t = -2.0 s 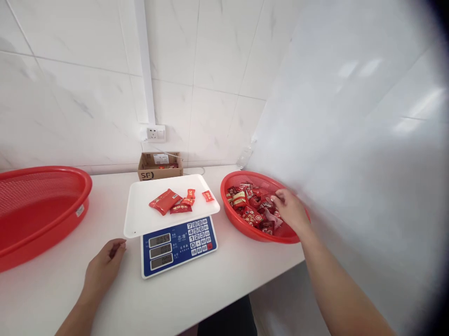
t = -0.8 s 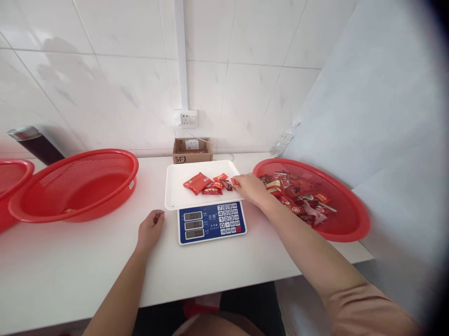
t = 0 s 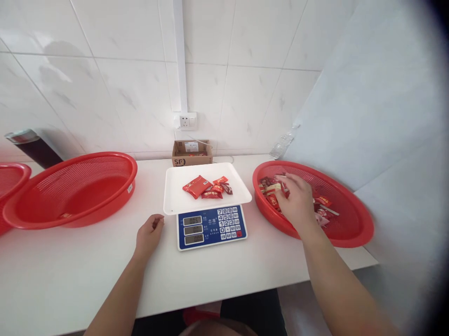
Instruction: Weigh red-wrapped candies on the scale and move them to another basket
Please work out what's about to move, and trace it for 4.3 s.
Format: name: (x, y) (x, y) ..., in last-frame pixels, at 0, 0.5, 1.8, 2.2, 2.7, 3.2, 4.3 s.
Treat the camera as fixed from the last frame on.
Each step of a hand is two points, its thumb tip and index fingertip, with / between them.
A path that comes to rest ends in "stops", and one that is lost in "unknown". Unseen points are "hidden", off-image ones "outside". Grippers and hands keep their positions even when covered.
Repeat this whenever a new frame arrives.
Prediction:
large red candy packet: (197, 187) (197, 187) (201, 188) (194, 191) (164, 194) (128, 198) (128, 198)
left hand: (162, 220)/(163, 219) (162, 220)/(162, 219) (215, 200)/(214, 185) (199, 194)/(205, 188) (157, 179)/(155, 169) (237, 192)/(230, 183) unknown
right hand: (279, 187)/(275, 178) (232, 205)/(228, 195) (254, 227)/(251, 222) (253, 228)/(250, 223) (252, 227)/(249, 223) (253, 228)/(250, 223) (290, 199)/(285, 190)

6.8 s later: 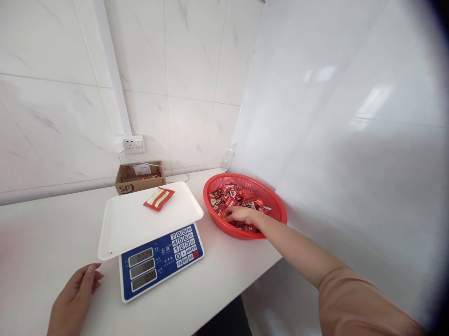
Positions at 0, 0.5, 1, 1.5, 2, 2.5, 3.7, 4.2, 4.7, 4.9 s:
white packet with red hearts: hidden hidden (228, 201) (170, 219) stops
red candy packet with white label: hidden hidden hidden (184, 204) (161, 216) stops
small red packet with gold label: hidden hidden (234, 191) (178, 194) (185, 188) (159, 193) (181, 205) stops
right hand: (223, 223)/(225, 220) (224, 224)/(223, 217) (230, 197)/(232, 192) (176, 200)/(179, 196) (181, 193)/(182, 190) (155, 198)/(156, 195) (242, 215)/(232, 208) (240, 199)/(242, 198) (238, 201)/(241, 200) (238, 212)/(237, 211)

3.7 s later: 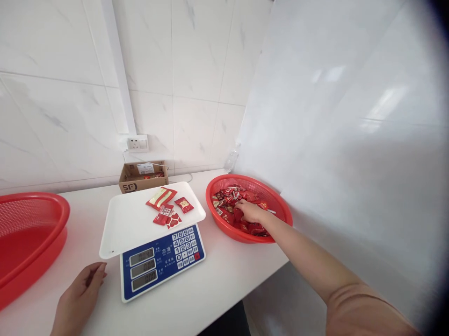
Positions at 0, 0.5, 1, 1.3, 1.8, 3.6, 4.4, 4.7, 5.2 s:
red candy packet with white logo: hidden hidden hidden hidden hidden (246, 206) (196, 207) (178, 204) (171, 206)
red and white candy packet: hidden hidden hidden hidden hidden (240, 193) (194, 189) (186, 185) (209, 194)
right hand: (245, 218)/(234, 210) (243, 201)/(245, 200) (241, 202)/(244, 202) (241, 214)/(240, 213) (245, 213)/(239, 212) (237, 192)/(236, 191) (191, 194)/(192, 195) (182, 187)/(181, 187) (208, 193)/(208, 194)

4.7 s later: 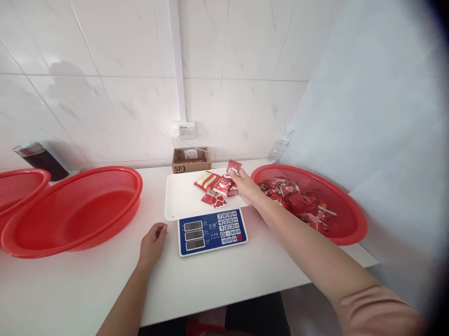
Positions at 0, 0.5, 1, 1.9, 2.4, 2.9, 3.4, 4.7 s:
small red packet with gold label: (232, 189) (232, 189) (232, 189) (254, 183) hidden hidden hidden hidden
red and white candy packet: (234, 168) (259, 179) hidden hidden hidden hidden hidden hidden
left hand: (166, 226)/(167, 228) (167, 226)/(167, 227) (167, 226)/(167, 228) (167, 227)/(167, 228) (167, 227)/(167, 228) (167, 227)/(168, 228) (167, 226)/(168, 227) (148, 215)/(145, 211)
right hand: (230, 170)/(228, 170) (258, 178)/(257, 180) unknown

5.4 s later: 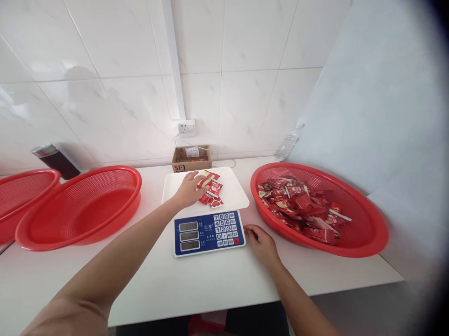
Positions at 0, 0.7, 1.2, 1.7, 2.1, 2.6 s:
red packet with gold stripes: (207, 178) (208, 177) (208, 178) (210, 178) (201, 179) (115, 174)
red candy packet with white label: (205, 198) (205, 198) (205, 198) (205, 198) (204, 199) (123, 188)
red candy packet with white logo: (215, 188) (215, 188) (215, 188) (215, 187) (208, 177) (121, 170)
left hand: (208, 186)/(206, 179) (204, 184)/(204, 180) (203, 185)/(202, 181) (221, 188)/(210, 172) (210, 183)/(205, 173) (132, 176)/(118, 166)

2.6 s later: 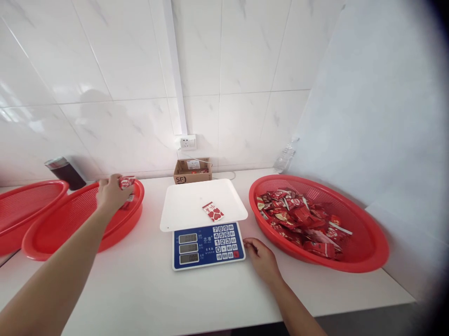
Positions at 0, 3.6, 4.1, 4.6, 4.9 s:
red packet with gold stripes: (121, 186) hidden hidden hidden (87, 217)
red candy packet with white label: (128, 199) hidden hidden hidden (78, 241)
red candy packet with white logo: (127, 182) hidden hidden hidden (85, 229)
pink candy packet: hidden (326, 228) (328, 218) (297, 209) (238, 202)
dark red candy with white pattern: hidden hidden (310, 195) (271, 187) (216, 183)
right hand: (249, 245)/(243, 243) (306, 212)/(304, 211) (304, 196)/(313, 203) (270, 186)/(275, 188) (218, 181)/(221, 183)

